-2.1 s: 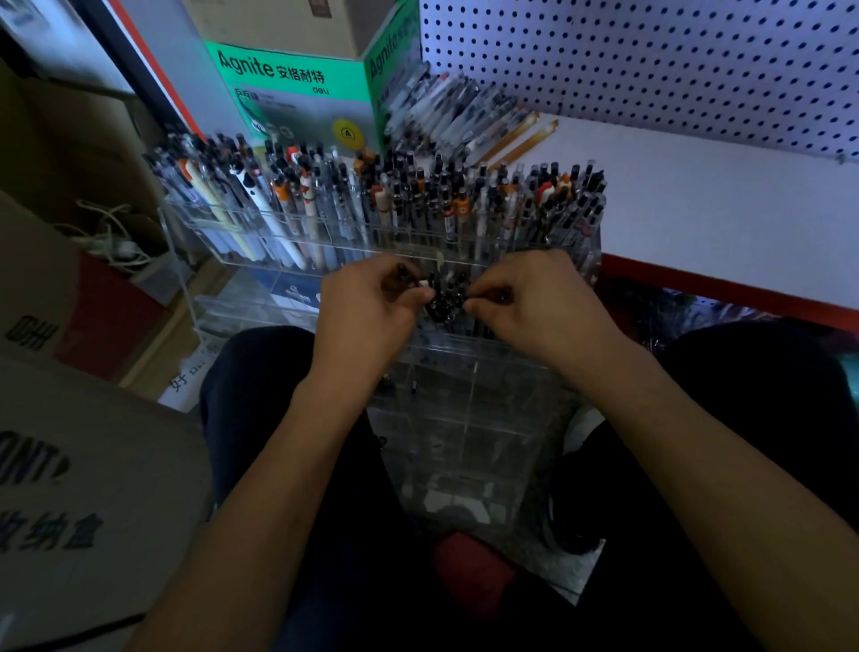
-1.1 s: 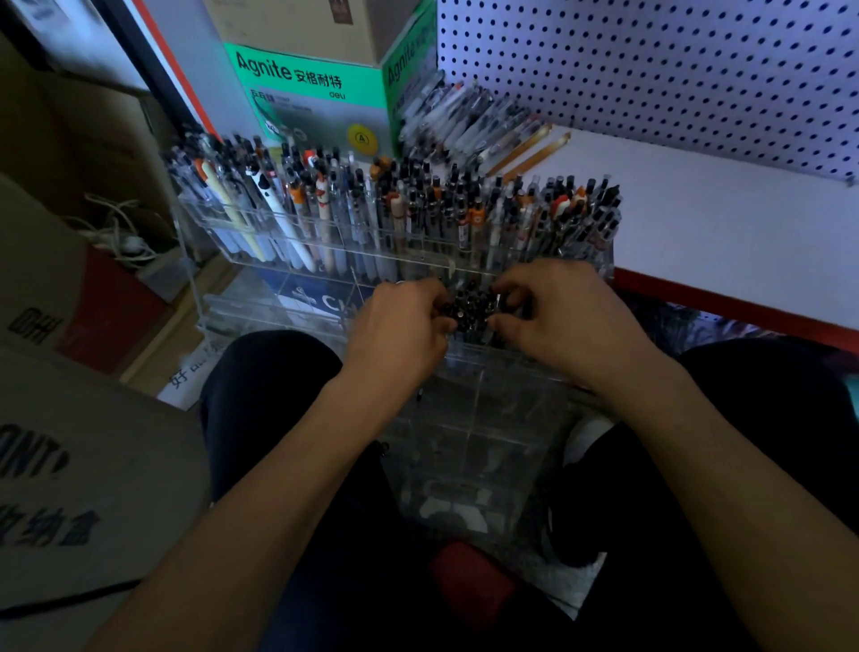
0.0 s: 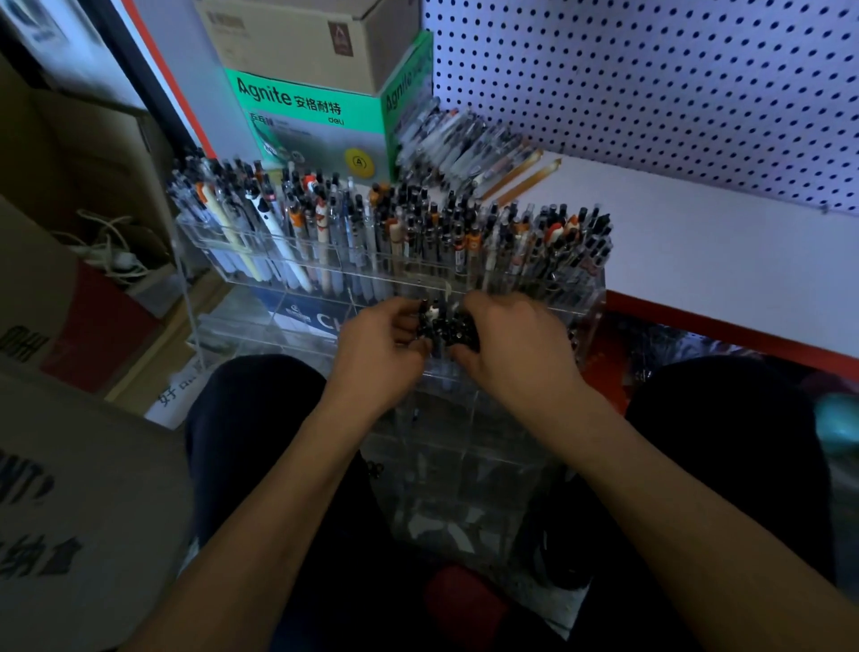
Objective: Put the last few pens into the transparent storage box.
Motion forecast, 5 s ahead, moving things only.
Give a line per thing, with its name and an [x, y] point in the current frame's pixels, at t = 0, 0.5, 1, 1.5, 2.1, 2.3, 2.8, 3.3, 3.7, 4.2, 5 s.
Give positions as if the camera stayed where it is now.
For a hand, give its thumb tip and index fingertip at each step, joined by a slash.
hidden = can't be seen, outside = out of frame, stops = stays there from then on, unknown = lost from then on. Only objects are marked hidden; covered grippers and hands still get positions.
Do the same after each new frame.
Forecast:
left hand: [427, 337]/[421, 298] [451, 348]/[427, 301] [437, 345]/[427, 295] [419, 355]/[427, 322] [443, 333]/[438, 292] [458, 288]/[460, 268] [531, 142]/[535, 141] [512, 157]/[513, 153] [518, 172]/[519, 164] [516, 178]/[522, 172] [541, 169]/[535, 174]
right hand: [443, 342]/[461, 302] [468, 334]/[465, 334] [464, 315]/[466, 323] [470, 345]/[476, 321] [486, 329]/[478, 309] [518, 290]/[512, 274] [587, 112]/[584, 109] [594, 154]/[593, 150] [603, 158]/[605, 153] [570, 226]/[575, 215] [581, 215]/[584, 221]

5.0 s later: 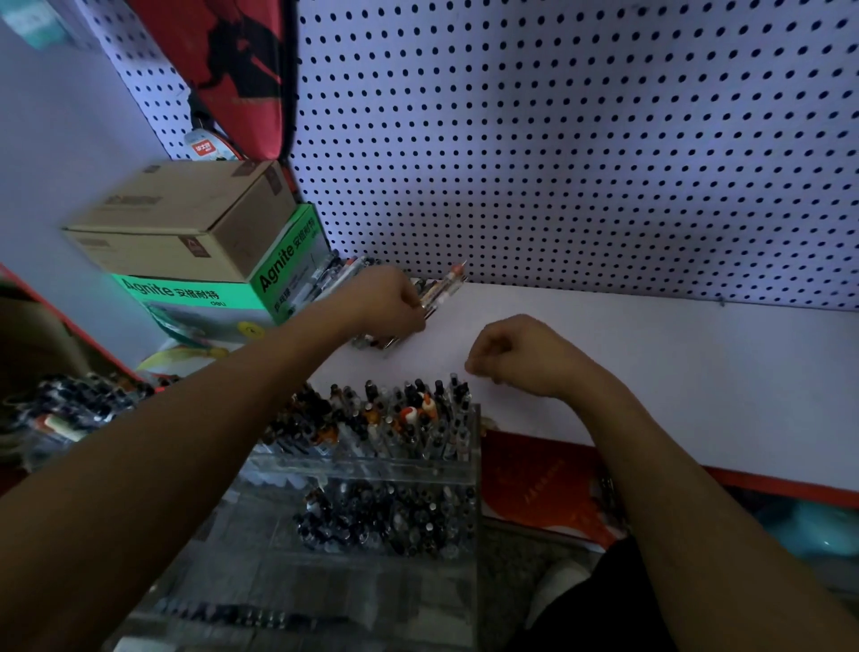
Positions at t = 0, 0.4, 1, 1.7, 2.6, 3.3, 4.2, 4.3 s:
orange gradient pen: hidden hidden hidden [512, 412] [471, 360] hidden [445, 364] [445, 364]
clear pen with orange-red top: [432, 298] [425, 274] [433, 320] [404, 343] [403, 339] [208, 463] [266, 506] [271, 521]
clear pen with frosted grip: [424, 315] [426, 296] [443, 341] [416, 366] [417, 363] [305, 530] [286, 526] hidden
left hand: [422, 318]/[412, 329] [424, 305]/[419, 316] [442, 345]/[438, 361] [417, 366]/[417, 392] [416, 359]/[425, 378] [247, 527]/[239, 516] [272, 539]/[283, 519] [267, 542]/[279, 518]
right hand: [464, 362]/[469, 367] [493, 395]/[475, 379] [490, 444]/[493, 426] [494, 415]/[487, 402] [506, 358]/[522, 342] [323, 457]/[327, 454] [294, 514]/[286, 484] [300, 514]/[292, 478]

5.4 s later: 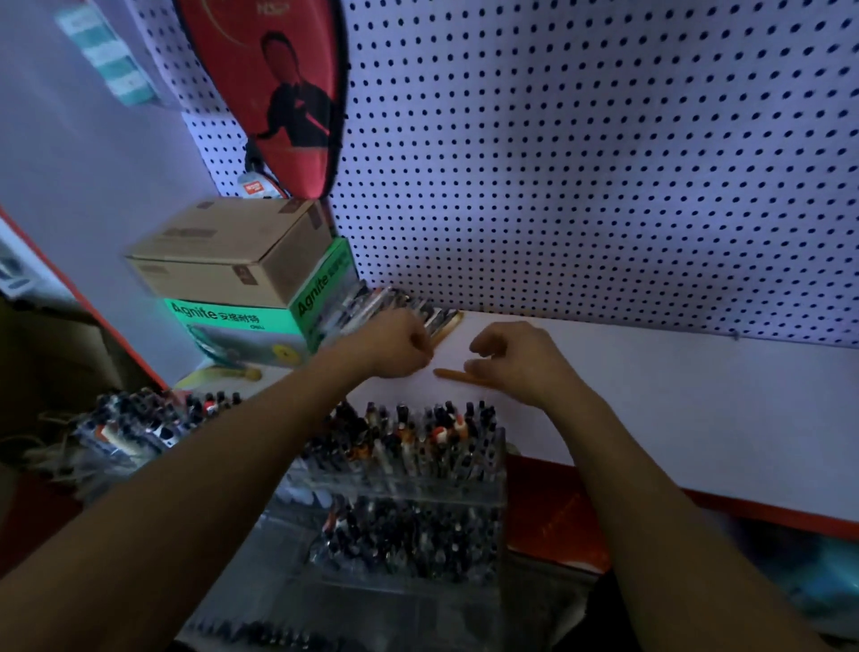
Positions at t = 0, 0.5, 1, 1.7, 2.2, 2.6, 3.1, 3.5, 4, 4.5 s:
orange gradient pen: [463, 378] [493, 353] [521, 252] [317, 421] [323, 531] stops
orange gradient pen: [446, 329] [455, 347] [424, 290] [243, 477] [300, 557] hidden hidden hidden hidden hidden
gray gel pen: hidden hidden [493, 368] [493, 368] [493, 368] [493, 368] [493, 368] [493, 368] [479, 368] [516, 362]
slim clear pen: hidden hidden hidden hidden hidden hidden hidden [446, 320] [453, 359] [447, 323]
left hand: [425, 353]/[430, 359] [453, 347]/[442, 342] [419, 279]/[427, 284] [243, 495]/[237, 487] [260, 530]/[283, 501] [288, 442]/[294, 428] [431, 336]/[433, 341] [429, 340]/[426, 342] [450, 361]/[439, 361] [443, 318]/[443, 329]
right hand: [459, 365]/[472, 351] [505, 358]/[509, 358] [493, 283]/[477, 269] [274, 465]/[281, 491] [307, 505]/[301, 485] [352, 423]/[358, 428] [489, 320]/[489, 329] [509, 364]/[514, 347] [490, 368]/[478, 352] [520, 350]/[523, 351]

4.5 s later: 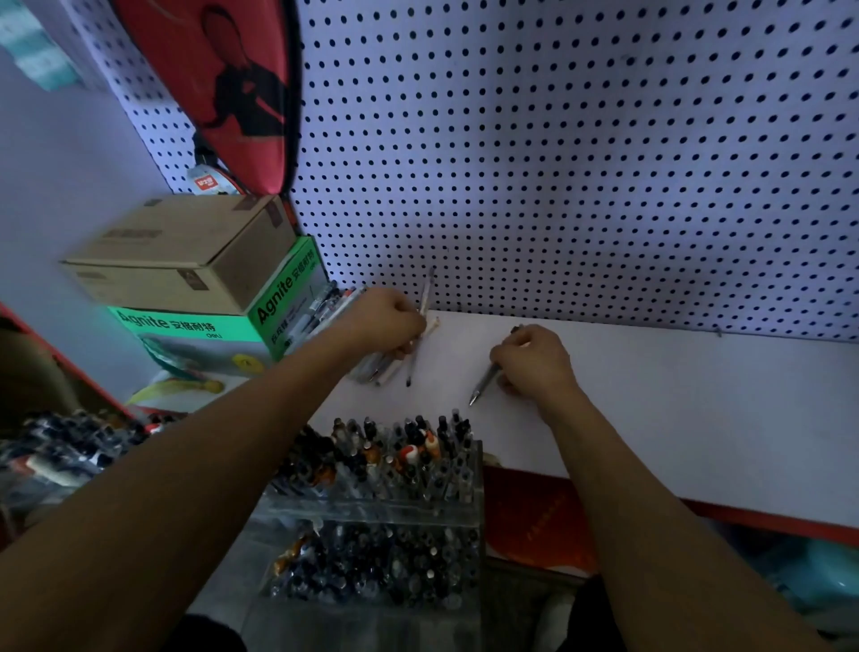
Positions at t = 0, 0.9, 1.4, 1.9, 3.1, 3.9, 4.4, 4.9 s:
gray gel pen: [491, 371] outside outside hidden hidden hidden hidden hidden
slim clear pen: [420, 327] [156, 481] [212, 560] hidden hidden hidden hidden hidden
white pen: [407, 354] [407, 354] [407, 354] [407, 354] [407, 354] [389, 316] [214, 494] [249, 556]
clear pen with gray top: hidden hidden hidden hidden [435, 342] [306, 331] [153, 506] [219, 540]
left hand: [416, 321]/[416, 332] [176, 490]/[123, 477] [211, 563]/[217, 535] [218, 464]/[224, 444] [421, 361]/[401, 357] [317, 347]/[316, 326] [170, 542]/[153, 538] [220, 565]/[237, 533]
right hand: [499, 353]/[501, 354] [225, 450]/[245, 430] [243, 540]/[238, 510] [286, 423]/[281, 420] [464, 353]/[468, 359] [395, 272]/[387, 273] [165, 492]/[172, 488] [229, 541]/[213, 540]

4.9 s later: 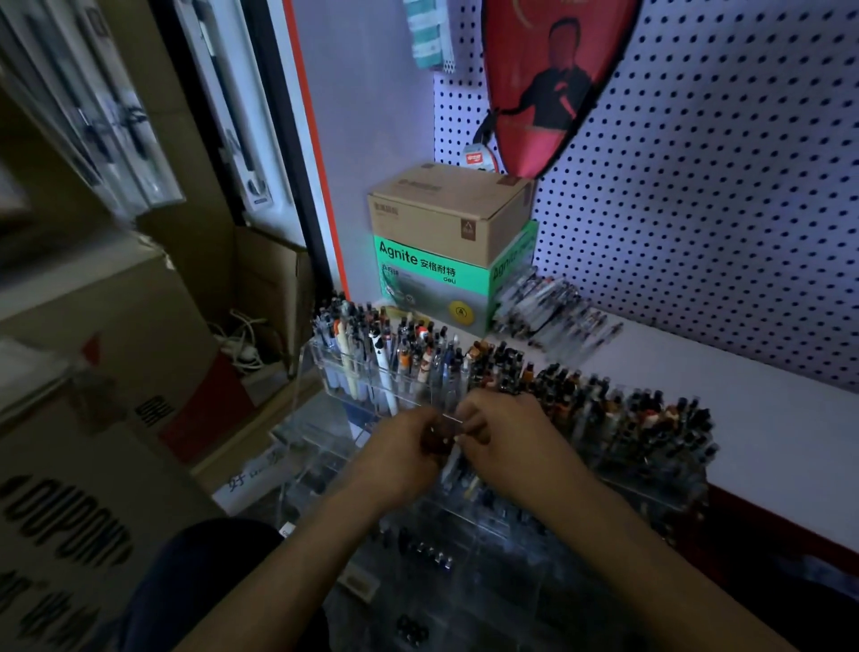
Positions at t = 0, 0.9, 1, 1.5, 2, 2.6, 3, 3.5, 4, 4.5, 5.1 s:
translucent pen: hidden hidden hidden hidden hidden [655, 333] [606, 271] [427, 381] [405, 402] [430, 439] [444, 450]
translucent pen: hidden hidden hidden hidden hidden [672, 325] [664, 295] [479, 379] [458, 404] [458, 467] [468, 466]
left hand: [435, 453]/[452, 435] [568, 329]/[574, 318] [591, 314]/[599, 308] [601, 340]/[596, 329] [611, 350]/[600, 343] [677, 327]/[683, 331] [623, 275]/[630, 255] [433, 391]/[436, 374] [418, 412]/[427, 413] [440, 458]/[444, 452] [440, 458]/[431, 466]
right hand: [462, 434]/[454, 427] [601, 304]/[606, 296] [629, 295]/[638, 288] [680, 355]/[684, 347] [693, 364]/[690, 361] [712, 307]/[703, 304] [712, 258]/[700, 260] [486, 348]/[495, 349] [456, 396]/[468, 391] [467, 428]/[468, 426] [494, 422]/[493, 417]

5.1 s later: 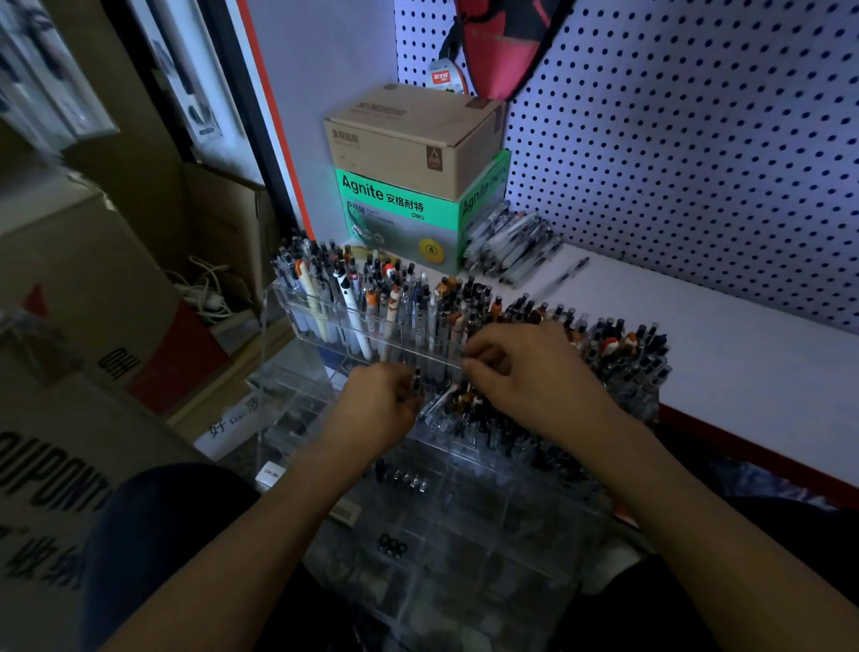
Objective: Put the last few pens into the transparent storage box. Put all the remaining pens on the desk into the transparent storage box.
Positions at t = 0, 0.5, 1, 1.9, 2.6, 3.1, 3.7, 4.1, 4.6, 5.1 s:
clear pen with dark tip: [561, 278] [561, 278] [561, 278] [569, 277] [584, 309] [635, 278] [532, 322] [439, 378] [413, 381] hidden
clear pen with white label: hidden hidden hidden hidden hidden [579, 227] [447, 293] [411, 358] [405, 377] hidden
left hand: [413, 394]/[403, 402] [410, 404]/[417, 368] [521, 265]/[538, 247] [550, 273]/[543, 254] [551, 268]/[550, 258] [583, 232]/[564, 248] [446, 324]/[437, 319] [406, 387]/[406, 376] [410, 379]/[409, 370] [402, 385]/[403, 381]
right hand: [462, 356]/[462, 352] [492, 366]/[489, 355] [594, 252]/[591, 244] [576, 274]/[558, 270] [597, 280]/[606, 284] [633, 273]/[633, 271] [537, 304]/[558, 312] [434, 370]/[445, 358] [418, 363]/[420, 380] [421, 385]/[429, 390]

